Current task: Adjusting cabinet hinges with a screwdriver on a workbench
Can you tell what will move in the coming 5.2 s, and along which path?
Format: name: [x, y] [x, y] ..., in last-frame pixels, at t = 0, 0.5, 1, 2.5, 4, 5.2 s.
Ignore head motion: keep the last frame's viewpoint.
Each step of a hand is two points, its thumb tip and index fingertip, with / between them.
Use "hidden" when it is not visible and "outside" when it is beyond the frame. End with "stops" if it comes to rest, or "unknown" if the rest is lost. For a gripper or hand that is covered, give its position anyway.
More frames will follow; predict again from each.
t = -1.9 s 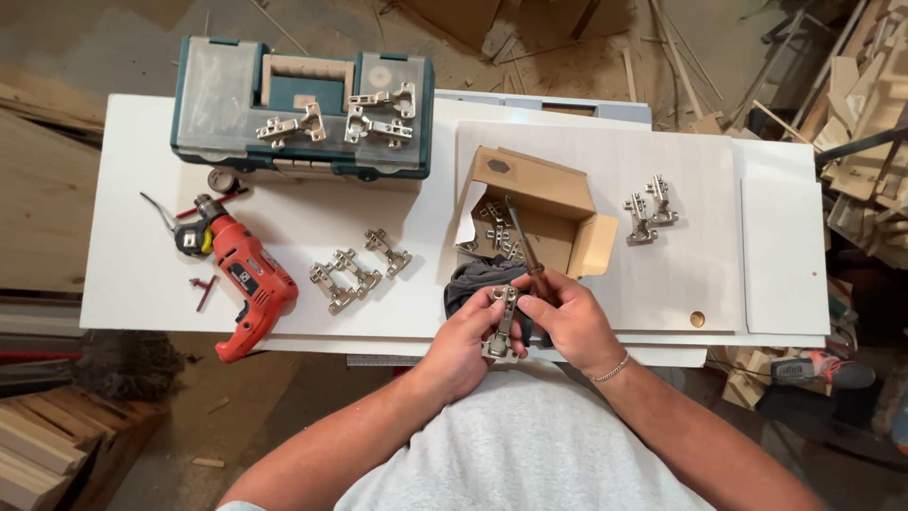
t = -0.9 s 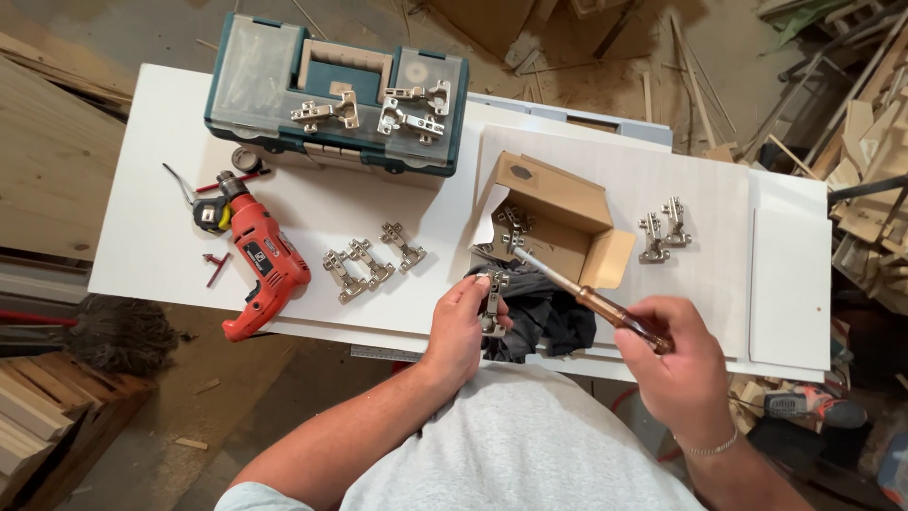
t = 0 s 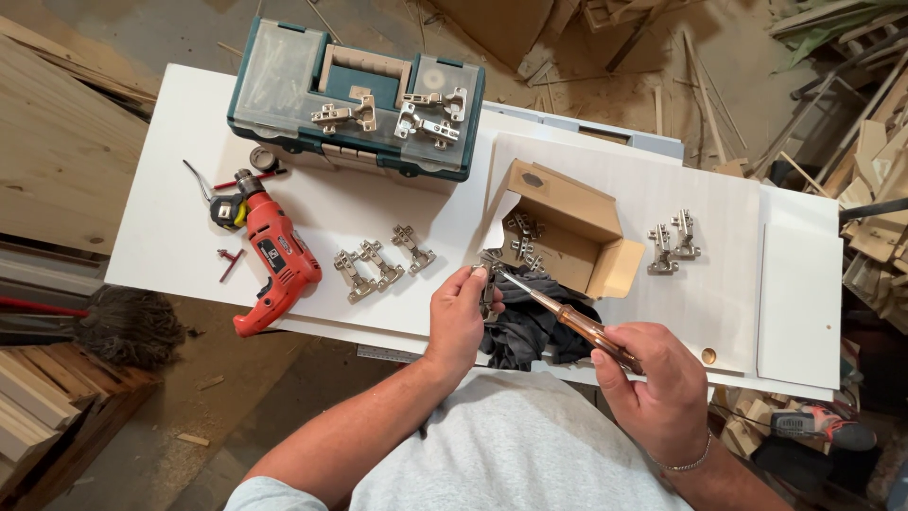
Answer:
wooden-handled screwdriver: [567, 315] [562, 315] [556, 314] [567, 334] [574, 328] [560, 319]
metal cabinet hinge: [488, 281] [486, 281] [484, 278] [499, 298] [502, 298] [482, 276]
left hand: [481, 272]/[488, 292] [479, 272]/[485, 291] [476, 273]/[488, 283] [502, 288]/[507, 299] [488, 283]/[515, 293] [491, 281]/[496, 275]
right hand: [598, 355]/[613, 335] [592, 353]/[605, 335] [584, 353]/[599, 334] [584, 378]/[608, 353] [594, 371]/[614, 349] [584, 360]/[605, 337]

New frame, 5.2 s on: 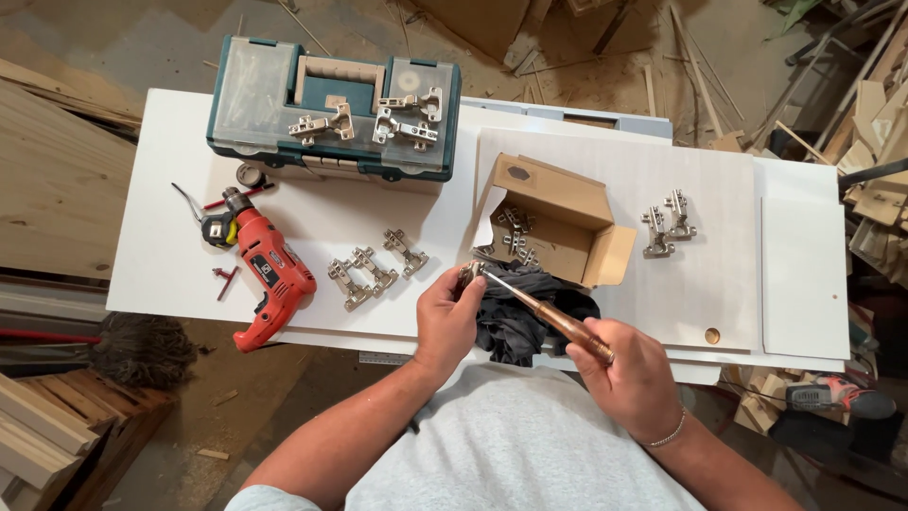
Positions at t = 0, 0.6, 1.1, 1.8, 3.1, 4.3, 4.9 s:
wooden-handled screwdriver: [549, 314] [551, 317] [550, 324] [548, 320] [549, 309] [532, 302] [546, 294]
metal cabinet hinge: [470, 275] [471, 279] [471, 279] [471, 277] [466, 275] [451, 268] [449, 264]
left hand: [478, 280]/[483, 274] [481, 283]/[479, 263] [481, 282]/[485, 268] [482, 283]/[485, 276] [477, 277]/[481, 279] [460, 269]/[465, 281] [460, 264]/[459, 249]
right hand: [576, 353]/[595, 329] [584, 334]/[564, 323] [567, 349]/[575, 334] [560, 348]/[576, 336] [592, 315]/[578, 326] [556, 337]/[557, 304] [602, 320]/[584, 309]

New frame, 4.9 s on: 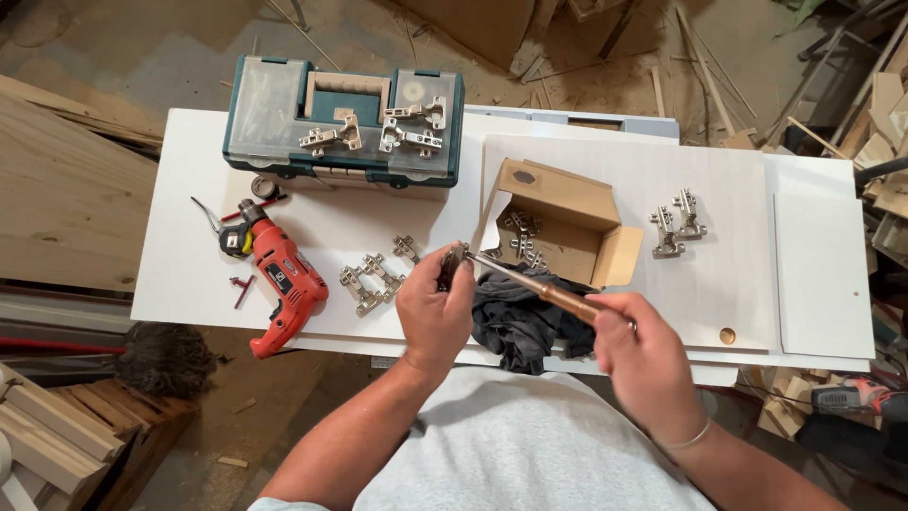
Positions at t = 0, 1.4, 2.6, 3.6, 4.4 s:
wooden-handled screwdriver: [549, 292] [552, 298] [562, 303] stops
metal cabinet hinge: [453, 265] [461, 267] [477, 266] stops
left hand: [463, 265]/[462, 250] [472, 269]/[478, 260] [484, 268]/[483, 254] [476, 289]/[480, 246] [477, 288]/[475, 243]
right hand: [605, 316]/[587, 306] [583, 334]/[585, 303] [589, 319]/[573, 301] [608, 315]/[603, 304] [617, 293]/[598, 328]

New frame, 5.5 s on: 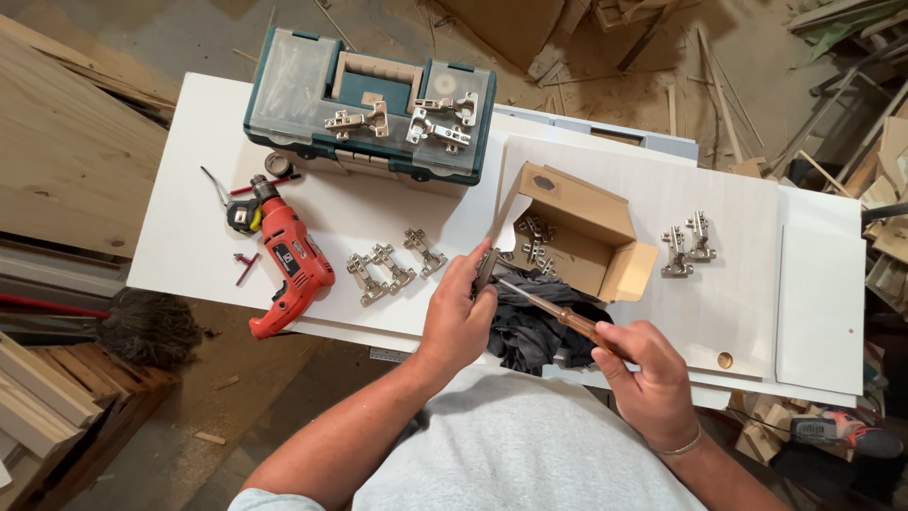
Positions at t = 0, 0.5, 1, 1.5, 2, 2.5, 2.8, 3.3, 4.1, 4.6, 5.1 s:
wooden-handled screwdriver: [567, 317] [572, 314] [568, 315] [571, 313] [562, 319] [560, 317] [560, 320] [566, 319] [585, 318] stops
left hand: [489, 288]/[488, 240] [491, 287]/[491, 241] [486, 286]/[488, 241] [490, 288]/[490, 245] [485, 285]/[488, 243] [484, 283]/[489, 243] [484, 284]/[488, 243] [486, 284]/[493, 247] [502, 293]/[511, 261] stops
right hand: [598, 353]/[601, 327] [604, 348]/[602, 324] [597, 350]/[591, 329] [605, 345]/[600, 323] [594, 349]/[581, 325] [584, 349]/[580, 331] [605, 323]/[576, 321] [590, 354]/[592, 324] [605, 353]/[608, 327] stops

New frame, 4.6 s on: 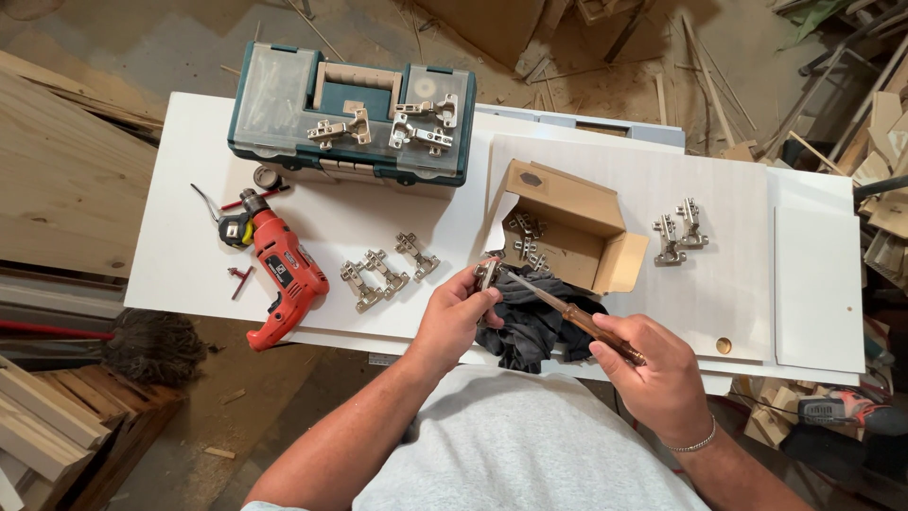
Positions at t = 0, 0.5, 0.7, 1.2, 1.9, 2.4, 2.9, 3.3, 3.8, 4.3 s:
wooden-handled screwdriver: [573, 314] [570, 313] [570, 312] [568, 322] [575, 332] [608, 316] [634, 303] [651, 294] [646, 291] [648, 305]
metal cabinet hinge: [488, 280] [488, 278] [488, 277] [486, 282] [513, 275] [463, 276] [482, 285] [515, 307] [561, 303] [593, 308]
left hand: [493, 293]/[499, 263] [493, 292]/[500, 264] [493, 292]/[498, 261] [491, 294]/[497, 261] [517, 289]/[520, 246] [471, 281]/[469, 264] [488, 301]/[485, 290] [515, 313]/[514, 298] [555, 315]/[553, 295] [586, 326]/[592, 298]
right hand: [595, 347]/[599, 322] [595, 346]/[596, 321] [593, 346]/[596, 321] [585, 353]/[584, 322] [577, 356]/[577, 342] outside/[642, 480] [711, 289]/[719, 305] [650, 305]/[655, 305] [647, 295]/[659, 282] [606, 295]/[591, 300]

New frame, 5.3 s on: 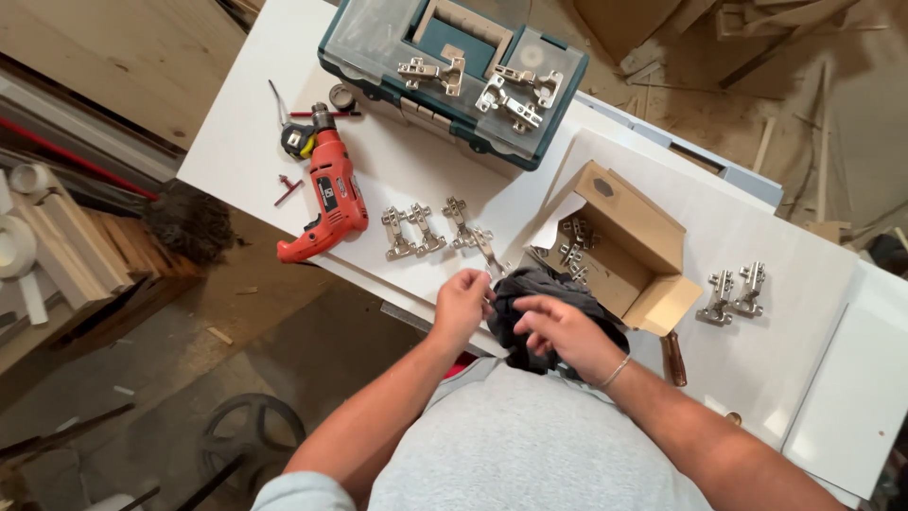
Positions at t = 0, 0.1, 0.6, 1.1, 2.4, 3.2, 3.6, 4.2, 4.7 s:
metal cabinet hinge: [482, 248] [483, 239] [487, 212] stops
metal cabinet hinge: [718, 298] [718, 298] [718, 298] [723, 288] [487, 269] [420, 195] [407, 190] hidden hidden
metal cabinet hinge: [749, 290] [749, 290] [749, 290] [749, 290] [483, 288] [433, 161] stops
left hand: [485, 277]/[493, 284] [481, 258]/[488, 267] [483, 234]/[487, 237] [496, 250]/[501, 252] [478, 254]/[487, 266] [423, 148]/[426, 149] [429, 139]/[409, 153] [435, 163]/[430, 148] [521, 114]/[524, 92]
right hand: [529, 316]/[518, 301] [521, 320]/[510, 312] [531, 326]/[522, 315] [710, 301]/[718, 301] [473, 302]/[493, 289] [578, 345]/[569, 333] stops

